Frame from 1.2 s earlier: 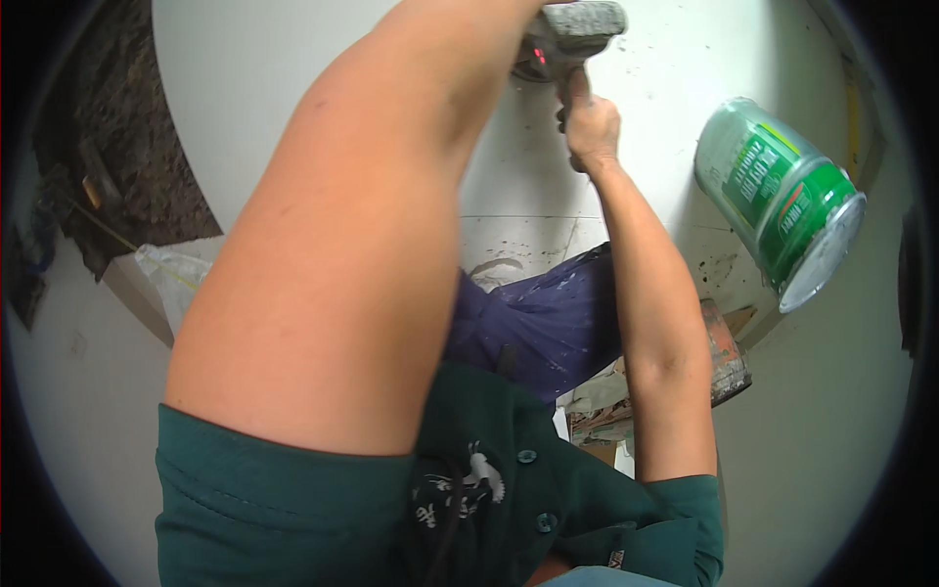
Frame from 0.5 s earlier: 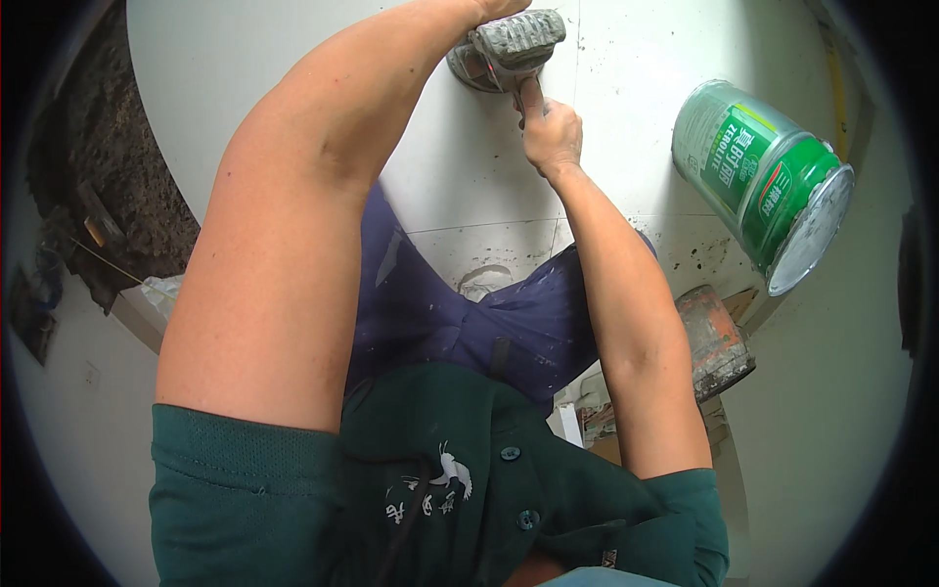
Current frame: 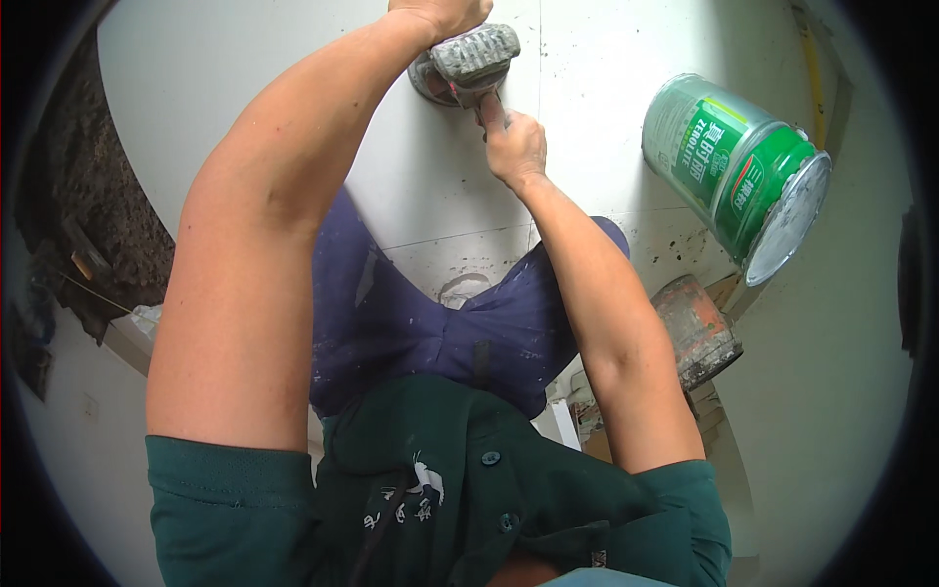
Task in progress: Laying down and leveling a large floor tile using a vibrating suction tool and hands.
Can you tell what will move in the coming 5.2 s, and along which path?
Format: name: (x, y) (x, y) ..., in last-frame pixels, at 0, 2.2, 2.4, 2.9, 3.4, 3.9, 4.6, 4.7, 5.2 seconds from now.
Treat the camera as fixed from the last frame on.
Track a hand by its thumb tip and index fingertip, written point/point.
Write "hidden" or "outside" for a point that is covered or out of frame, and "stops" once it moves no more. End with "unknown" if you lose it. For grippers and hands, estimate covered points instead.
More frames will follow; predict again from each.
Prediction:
gray vibrating tile suction tool: (465, 68) (383, 137) stops
left hand: (483, 0)/outside (415, 71)/(412, 53) (423, 73)/(419, 55) (423, 77)/(420, 54) stops
right hand: (479, 96)/(490, 129) (355, 196)/(369, 210) (379, 186)/(372, 210) (374, 185)/(372, 205) (376, 184)/(377, 214) stops

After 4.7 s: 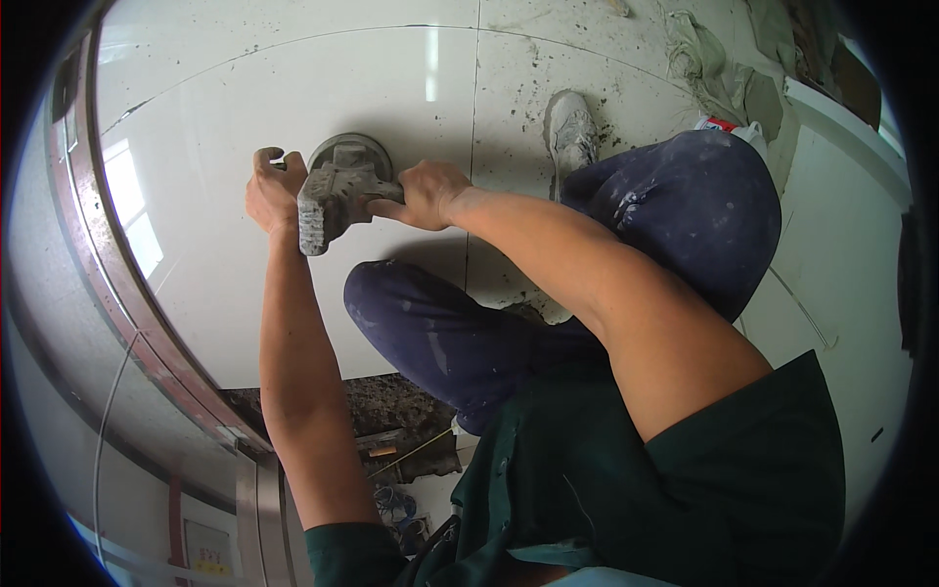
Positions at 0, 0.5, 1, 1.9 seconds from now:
right hand: (370, 212)/(421, 206) (372, 212)/(421, 204) (370, 214)/(418, 205) (471, 93)/(467, 48)

